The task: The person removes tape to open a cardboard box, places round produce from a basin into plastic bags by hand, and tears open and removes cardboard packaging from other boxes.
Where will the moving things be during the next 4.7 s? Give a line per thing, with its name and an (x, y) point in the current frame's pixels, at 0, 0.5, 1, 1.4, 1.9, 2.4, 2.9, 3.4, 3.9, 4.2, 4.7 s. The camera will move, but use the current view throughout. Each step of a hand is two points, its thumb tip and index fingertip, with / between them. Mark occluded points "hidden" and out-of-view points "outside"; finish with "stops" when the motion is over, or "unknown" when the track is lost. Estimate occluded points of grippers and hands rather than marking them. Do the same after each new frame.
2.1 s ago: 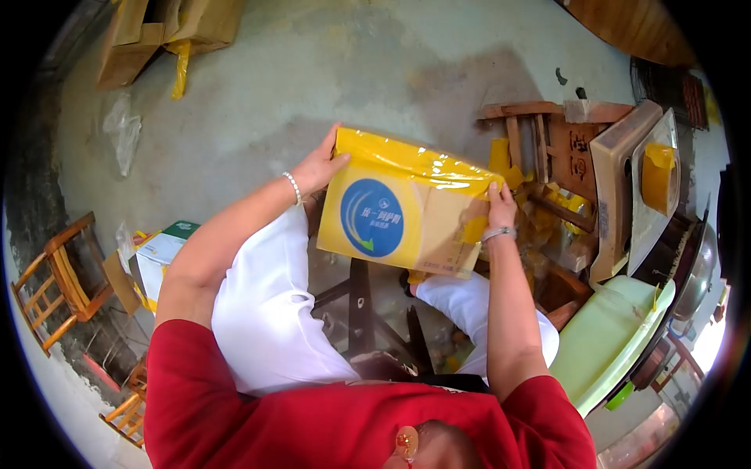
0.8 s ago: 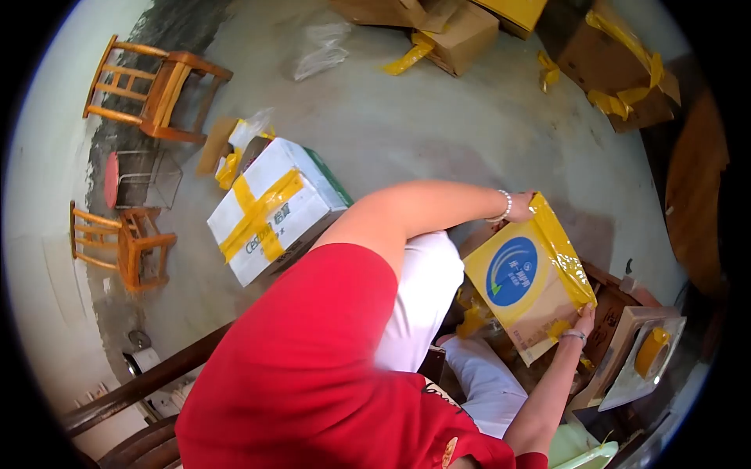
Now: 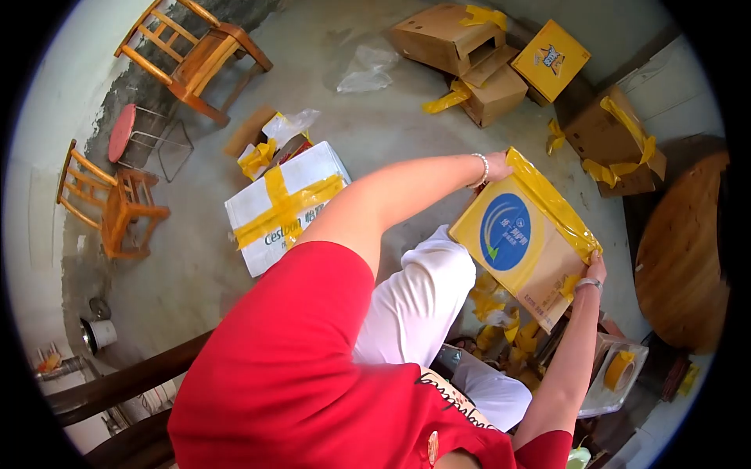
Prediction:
cardboard box with blue logo and yellow tape: (524, 239) (520, 226) (529, 273) (508, 278) (514, 270) (516, 266) (534, 256) (552, 262) (542, 253) (540, 247) (532, 247)
bunch of crumpled yellow tape scraps: (488, 299) (488, 299) (488, 299) (488, 299) (488, 299) (499, 299) (507, 290) (495, 333) (482, 311) stops
left hand: (511, 168)/(513, 160) (506, 153)/(504, 149) (524, 203)/(524, 203) (505, 216)/(501, 217) (452, 258)/(446, 256) (471, 325)/(478, 315) (477, 320)/(478, 298) (491, 361)/(486, 354) (475, 253)/(471, 246) (480, 182)/(475, 194) (495, 204)/(486, 212)
right hand: (595, 249)/(591, 244) (591, 239)/(587, 236) (585, 308)/(586, 302) (556, 310)/(554, 309) (561, 300)/(557, 306) (568, 289)/(562, 296) (580, 291)/(575, 296) (593, 308)/(588, 310) (593, 282)/(594, 280) (604, 258)/(605, 255) (604, 235)/(608, 230)

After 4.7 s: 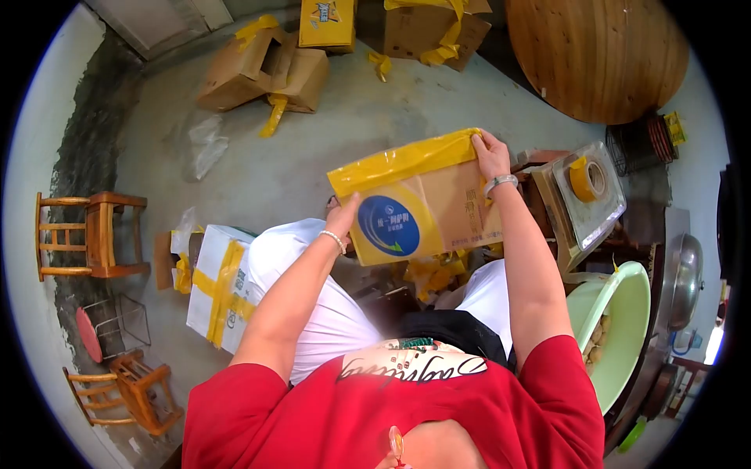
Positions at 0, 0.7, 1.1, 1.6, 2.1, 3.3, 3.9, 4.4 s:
cardboard box with blue logo and yellow tape: (417, 199) (407, 217) (398, 215) (417, 194) (416, 203) stops
left hand: (358, 194)/(361, 203) (384, 217)/(381, 193) (392, 225)/(379, 199) (376, 213)/(377, 212) (404, 211)/(398, 208) (411, 229)/(402, 230) (365, 205)/(358, 198) (364, 212)/(358, 210)
right hand: (474, 138)/(477, 130) (428, 177)/(433, 168) (407, 183)/(410, 173) (399, 210)/(389, 198) (395, 245)/(382, 236) (427, 226)/(421, 213) (408, 240)/(407, 239) (379, 192)/(374, 195)

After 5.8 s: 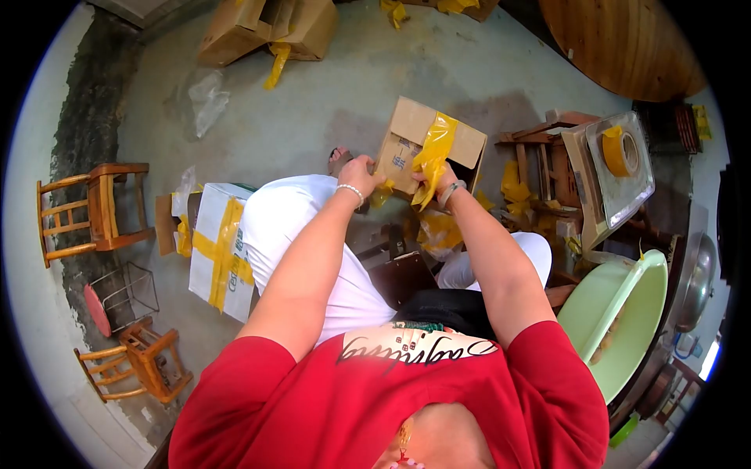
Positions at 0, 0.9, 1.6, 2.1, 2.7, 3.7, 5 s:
left hand: (382, 178)/(370, 164) (413, 190)/(402, 178) (405, 166)/(407, 166) (401, 167)/(401, 164) (409, 170)/(409, 167) (414, 225)/(411, 226) (403, 219)/(399, 211)
right hand: (412, 173)/(416, 162) (418, 192)/(415, 179) (442, 198)/(438, 197) (452, 197)/(447, 191) (470, 176)/(465, 178) (467, 186)/(463, 182) (495, 181)/(480, 173)

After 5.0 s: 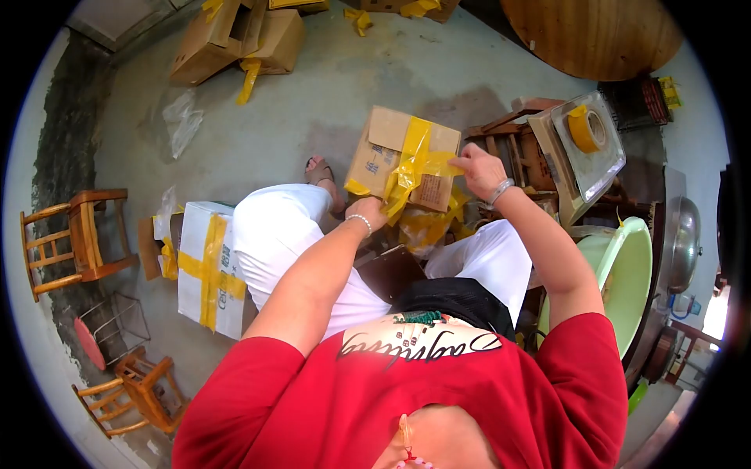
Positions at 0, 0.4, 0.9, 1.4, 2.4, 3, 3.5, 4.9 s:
left hand: (384, 216)/(379, 210) (384, 220)/(379, 214) (387, 223)/(382, 219) (388, 221)/(381, 220) (388, 212)/(378, 196) (387, 192)/(376, 186) (387, 211)/(383, 213) (382, 203)/(381, 203)
right hand: (469, 169)/(453, 163) (472, 146)/(462, 142) (439, 107)/(430, 106) (415, 97)/(412, 98) (420, 106)/(416, 103) (416, 141)/(409, 140) (423, 169)/(413, 157) (446, 129)/(448, 135)

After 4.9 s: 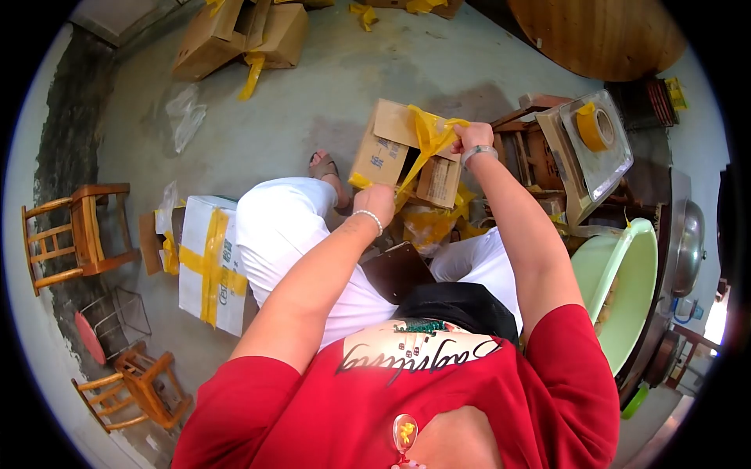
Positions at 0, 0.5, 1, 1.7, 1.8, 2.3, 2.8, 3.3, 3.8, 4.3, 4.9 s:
left hand: (388, 198)/(387, 198) (400, 205)/(393, 208) (388, 196)/(381, 197) (351, 149)/(339, 156) (354, 151)/(346, 167) (335, 141)/(335, 143) (339, 122)/(339, 123) (343, 142)/(345, 140) (378, 136)/(380, 129) (372, 127)/(364, 126) (402, 192)/(400, 191)
right hand: (454, 124)/(456, 130) (464, 152)/(467, 155) (459, 181)/(459, 185) (475, 167)/(484, 163) (465, 166)/(477, 158) (463, 165)/(466, 162) (461, 172)/(462, 167) (462, 172)/(463, 167) (459, 173)/(460, 166) (487, 166)/(483, 161) (416, 190)/(414, 196)

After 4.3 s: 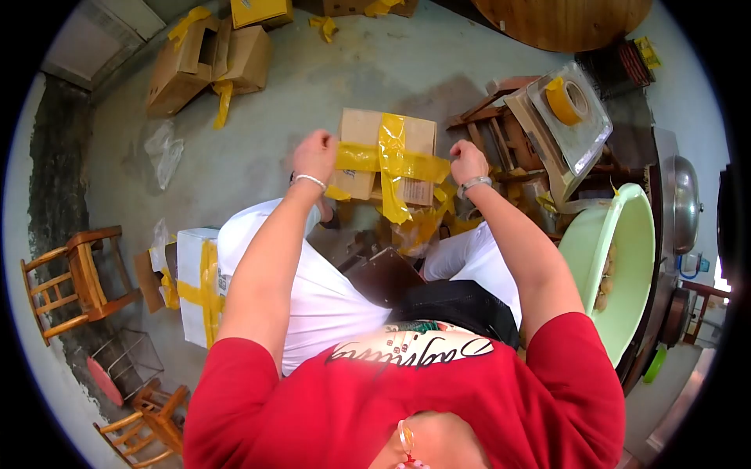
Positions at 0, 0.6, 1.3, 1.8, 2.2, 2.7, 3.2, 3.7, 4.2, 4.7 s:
left hand: (337, 139)/(329, 140) (377, 199)/(375, 197) (376, 210)/(370, 209) (372, 208)/(365, 214) (367, 202)/(370, 212) (376, 194)/(372, 200) (363, 155)/(349, 145) (342, 150)/(335, 152) (349, 156)/(331, 149) (350, 159)/(334, 147)
right hand: (459, 159)/(454, 154) (390, 195)/(390, 201) (394, 213)/(396, 212) (392, 205)/(401, 211) (384, 230)/(381, 199) (428, 216)/(420, 215) (441, 171)/(441, 164) (415, 181)/(420, 174) (421, 183)/(427, 174) (425, 169)/(436, 158)

